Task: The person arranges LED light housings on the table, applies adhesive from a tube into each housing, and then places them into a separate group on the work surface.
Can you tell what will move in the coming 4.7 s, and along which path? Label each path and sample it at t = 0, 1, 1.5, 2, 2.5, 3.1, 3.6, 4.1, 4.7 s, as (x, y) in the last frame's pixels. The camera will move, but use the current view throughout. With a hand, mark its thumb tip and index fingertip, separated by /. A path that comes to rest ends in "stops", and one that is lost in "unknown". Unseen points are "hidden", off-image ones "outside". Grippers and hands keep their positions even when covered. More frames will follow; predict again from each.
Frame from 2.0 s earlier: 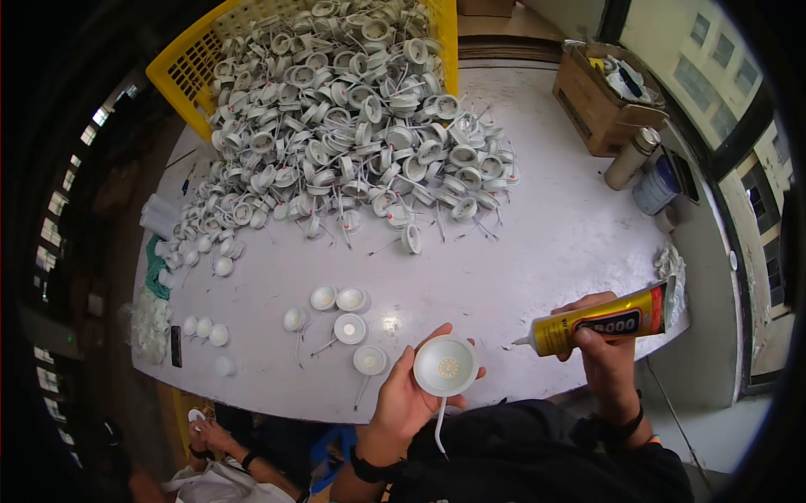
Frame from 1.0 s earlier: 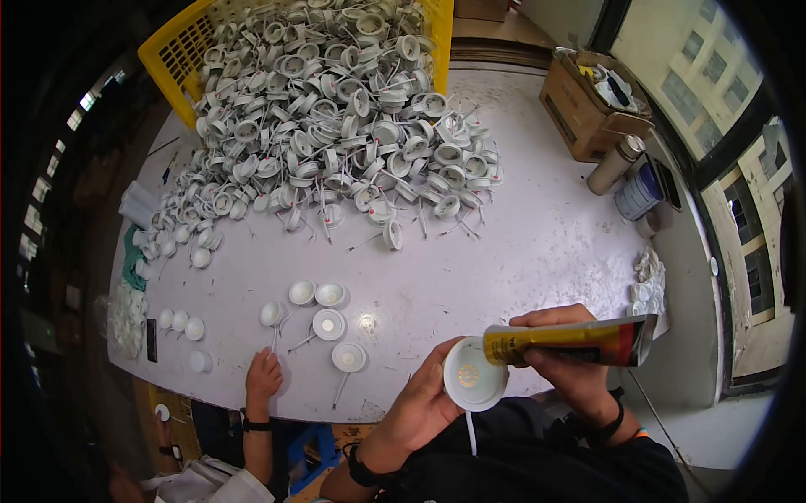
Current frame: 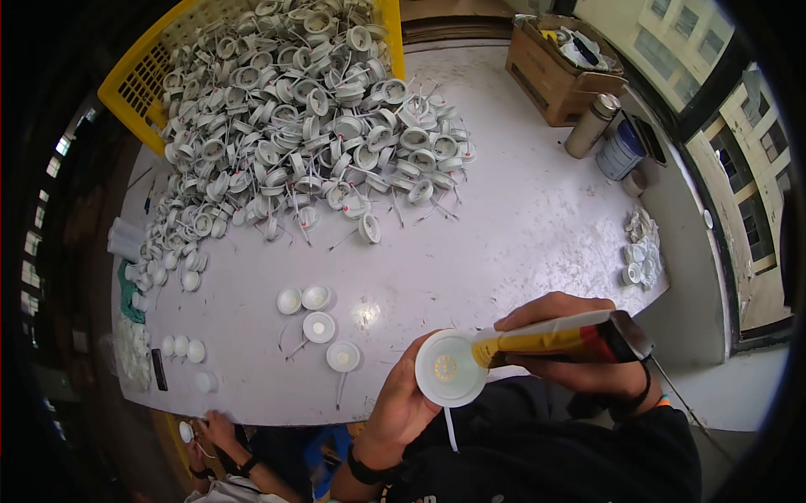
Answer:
yellow adhesive tube: (558, 341) (442, 309) (387, 270) (381, 232) (409, 249) (547, 275) (576, 310) (565, 321) (550, 335)
white LED housing: (451, 367) (270, 344) (262, 336) stops
white LED housing: hidden (213, 228) (213, 228) (218, 228) (202, 240) (350, 317) (470, 348) (460, 362) (455, 357)
left hand: (402, 358)/(445, 335) (243, 342)/(264, 332) (238, 314)/(239, 312) (218, 230)/(228, 242) (203, 244)/(213, 243) (325, 306)/(360, 299) (425, 336)/(460, 318) (416, 353)/(459, 327) (412, 350)/(456, 330)
right hand: (521, 369)/(513, 335) (420, 318)/(427, 297) (369, 280)/(379, 264) (371, 238)/(375, 231) (393, 256)/(403, 243) (533, 282)/(524, 268) (541, 334)/(548, 293) unknown

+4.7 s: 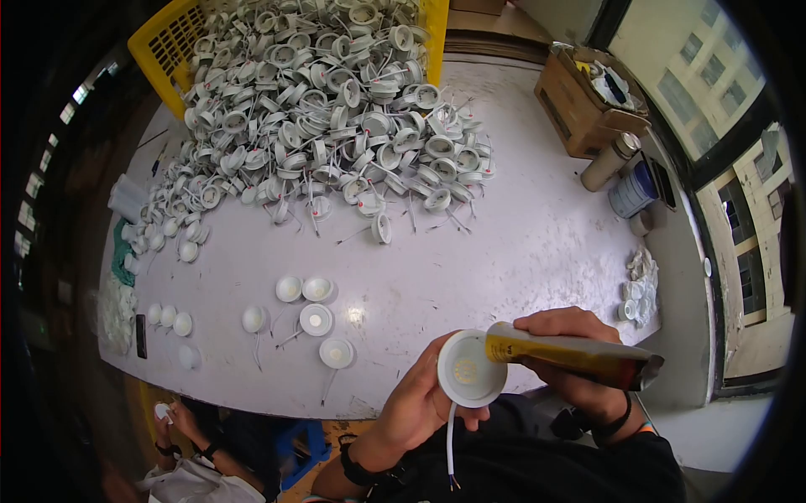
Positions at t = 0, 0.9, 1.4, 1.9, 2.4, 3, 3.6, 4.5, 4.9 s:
yellow adhesive tube: (570, 355) (549, 330) (548, 304) (471, 311) (388, 266) (356, 240) (442, 278) (550, 287) (575, 322)
white LED housing: (472, 367) (462, 360) (399, 354) (256, 324) (266, 317) stops
white LED housing: (188, 251) (188, 251) (188, 251) (188, 251) (188, 251) (205, 234) (271, 264) (311, 296) (456, 350)
white LED housing: (193, 231) (193, 231) (193, 231) (193, 231) (193, 231) (193, 231) (275, 233) (266, 235) (266, 235)
left hand: (429, 357)/(471, 341) (414, 345)/(468, 338) (365, 339)/(409, 320) (239, 321)/(257, 318) (215, 277)/(213, 277) (220, 251)/(207, 233) (265, 244)/(251, 235) (295, 290)/(325, 280) (410, 332)/(454, 319)
right hand: (527, 360)/(533, 330) (503, 350)/(510, 315) (533, 314)/(522, 290) (455, 309)/(458, 295) (373, 265)/(386, 255) (344, 243)/(351, 235) (427, 274)/(438, 266) (534, 295)/(527, 275) (540, 341)/(550, 300)

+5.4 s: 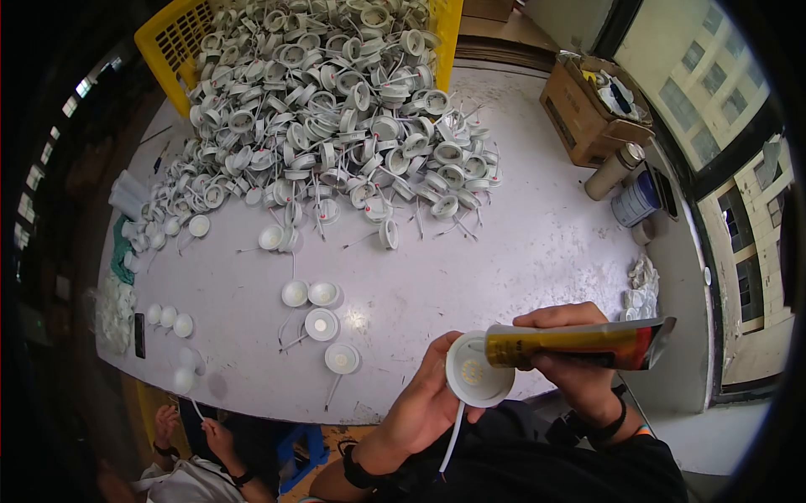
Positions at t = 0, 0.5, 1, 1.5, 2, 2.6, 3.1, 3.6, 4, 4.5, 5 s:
yellow adhesive tube: (576, 346) (571, 348) (575, 358) (567, 358) (566, 323) (501, 312) (475, 281) (480, 260) (496, 274) (577, 333) (568, 374)
white LED housing: (480, 368) (481, 372) (453, 367) (446, 363) (439, 362) (299, 358) (166, 412) stops
white LED housing: (271, 238) (271, 238) (271, 238) (271, 238) (271, 238) (271, 238) (271, 238) (278, 242) (254, 242) (410, 372) (463, 393)
left hand: (432, 354)/(468, 334) (435, 356)/(468, 334) (419, 359)/(439, 328) (428, 363)/(447, 332) (404, 357)/(447, 337) (270, 356)/(284, 353) (251, 312)/(247, 306) (274, 236)/(268, 238) (252, 245)/(261, 251) (369, 350)/(420, 339) (413, 377)/(457, 360)
right hand: (531, 364)/(545, 323) (524, 362)/(538, 324) (537, 364)/(542, 332) (523, 395)/(518, 364) (536, 338)/(536, 310) (484, 318)/(482, 302) (456, 283)/(462, 274) (464, 259)/(471, 255) (478, 276)/(481, 266) (550, 345)/(553, 316) (518, 392)/(531, 352)

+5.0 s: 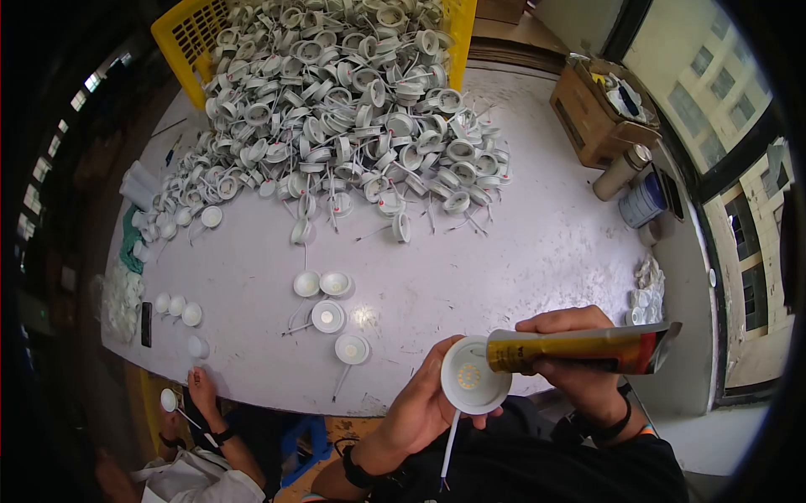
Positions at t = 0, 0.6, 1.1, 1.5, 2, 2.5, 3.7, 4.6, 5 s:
yellow adhesive tube: (579, 350) (564, 362) (576, 377) (551, 355) (568, 308) (517, 309) (487, 254) (575, 296) (605, 305)
white LED housing: (476, 375) (478, 374) (457, 365) (459, 364) (438, 352) (283, 329) (263, 317) stops
white LED housing: (301, 231) (301, 231) (301, 231) (301, 231) (301, 231) (301, 231) (306, 236) (327, 285) (404, 348)
left hand: (428, 357)/(470, 342) (436, 356)/(475, 343) (416, 357)/(446, 336) (413, 357)/(448, 334) (396, 341)/(453, 332) (265, 327)/(285, 321) (299, 239)/(294, 244) (314, 276)/(322, 273) (343, 338)/(383, 326)
right hand: (532, 368)/(544, 328) (519, 375)/(526, 335) (539, 392)/(541, 351) (505, 383)/(502, 353) (548, 316)/(537, 295) (501, 313)/(497, 299) (470, 255)/(474, 250) (563, 299)/(558, 286) (600, 308)/(588, 288)

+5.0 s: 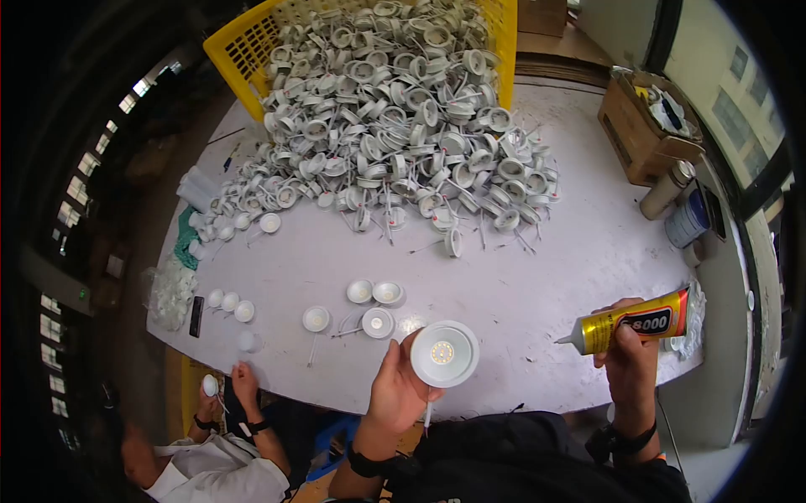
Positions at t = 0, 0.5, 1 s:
yellow adhesive tube: (630, 323) (612, 355) (597, 360)
white LED housing: (445, 353) (509, 372) (508, 380)
left hand: (390, 341)/(427, 332) (474, 357)/(511, 348) (474, 363)/(514, 355)
right hand: (624, 326)/(616, 307) (573, 373)/(587, 334) (555, 376)/(567, 336)

